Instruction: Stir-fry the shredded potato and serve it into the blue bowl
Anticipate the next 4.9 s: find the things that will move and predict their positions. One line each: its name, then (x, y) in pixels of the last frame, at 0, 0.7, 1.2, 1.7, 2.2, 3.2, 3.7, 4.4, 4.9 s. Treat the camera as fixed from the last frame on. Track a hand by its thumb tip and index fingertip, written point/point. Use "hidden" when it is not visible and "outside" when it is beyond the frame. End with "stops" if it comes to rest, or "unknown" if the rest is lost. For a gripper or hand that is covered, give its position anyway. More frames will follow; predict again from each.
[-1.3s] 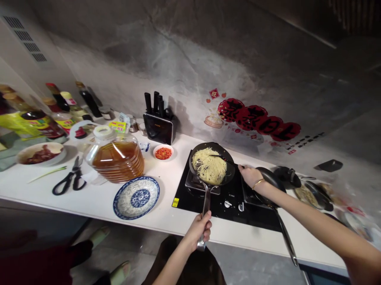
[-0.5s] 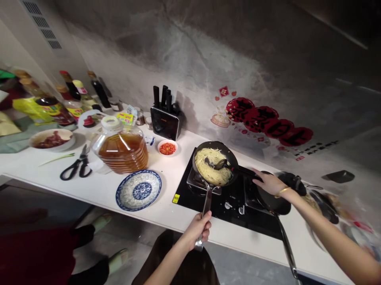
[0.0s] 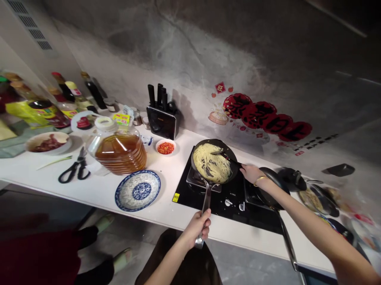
black spatula: (229, 159) (223, 162) (232, 161) (238, 178) (246, 169) (243, 180) (226, 161) (226, 164) (229, 167)
right hand: (242, 170)/(241, 168) (236, 169)/(235, 168) (244, 168)/(243, 168) (251, 178)/(247, 175) (262, 172)/(260, 172) (260, 184)/(256, 181) (234, 168)/(234, 165) (237, 171)/(236, 169) (241, 172)/(239, 170)

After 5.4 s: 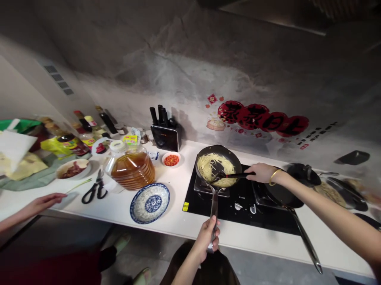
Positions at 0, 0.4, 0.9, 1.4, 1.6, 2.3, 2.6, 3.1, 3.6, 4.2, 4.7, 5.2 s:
black spatula: (233, 176) (240, 170) (233, 162) (244, 179) (228, 169) (242, 166) (227, 166) (223, 163) (245, 176) (240, 185) (222, 165) (224, 170)
right hand: (247, 175)/(244, 174) (254, 171)/(254, 172) (240, 169)/(241, 167) (260, 179)/(257, 178) (240, 173)/(239, 169) (257, 166)/(255, 165) (238, 170)/(237, 167) (235, 167)/(233, 163) (257, 174)/(255, 172) (254, 188)/(251, 183) (235, 171)/(233, 167) unknown

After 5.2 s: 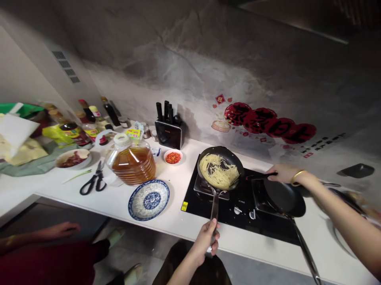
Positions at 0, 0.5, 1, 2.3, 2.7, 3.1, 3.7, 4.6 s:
black spatula: (227, 172) (228, 177) (247, 185) (247, 181) (234, 165) (228, 171) (244, 171) hidden

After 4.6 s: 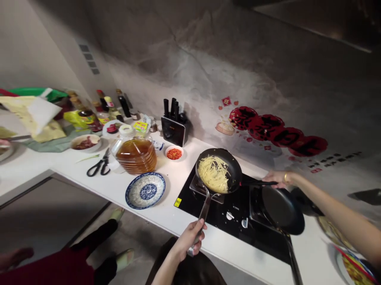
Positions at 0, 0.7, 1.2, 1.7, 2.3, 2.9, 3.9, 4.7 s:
black spatula: hidden (235, 197) (221, 177) (222, 179) (230, 176) (243, 198) (234, 175) (225, 182)

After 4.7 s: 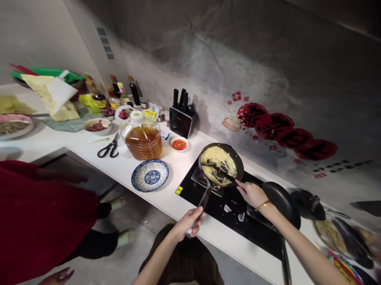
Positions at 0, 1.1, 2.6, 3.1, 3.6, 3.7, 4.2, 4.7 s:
black frying pan with flat steel handle: (221, 165) (219, 165) (227, 171) (224, 170) (216, 169) (215, 170) (216, 168) (222, 169)
black spatula: (227, 177) (246, 186) hidden hidden hidden (238, 178) (234, 189) (231, 168)
right hand: (240, 186)/(236, 180) (265, 192)/(258, 188) unknown

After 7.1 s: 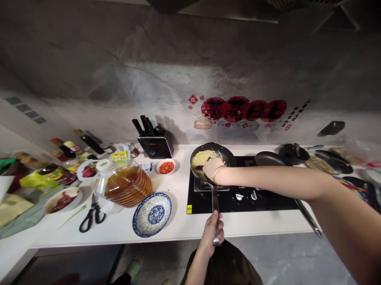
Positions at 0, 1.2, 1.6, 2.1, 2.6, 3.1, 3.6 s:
black spatula: hidden (227, 174) (229, 159) (231, 164) (219, 183) (219, 175) (213, 164)
left hand: (216, 209)/(221, 217) (216, 209)/(221, 217) (216, 209)/(221, 216) (205, 230)/(212, 241) (203, 210)/(208, 211) (218, 210)/(222, 218) (216, 210)/(221, 219)

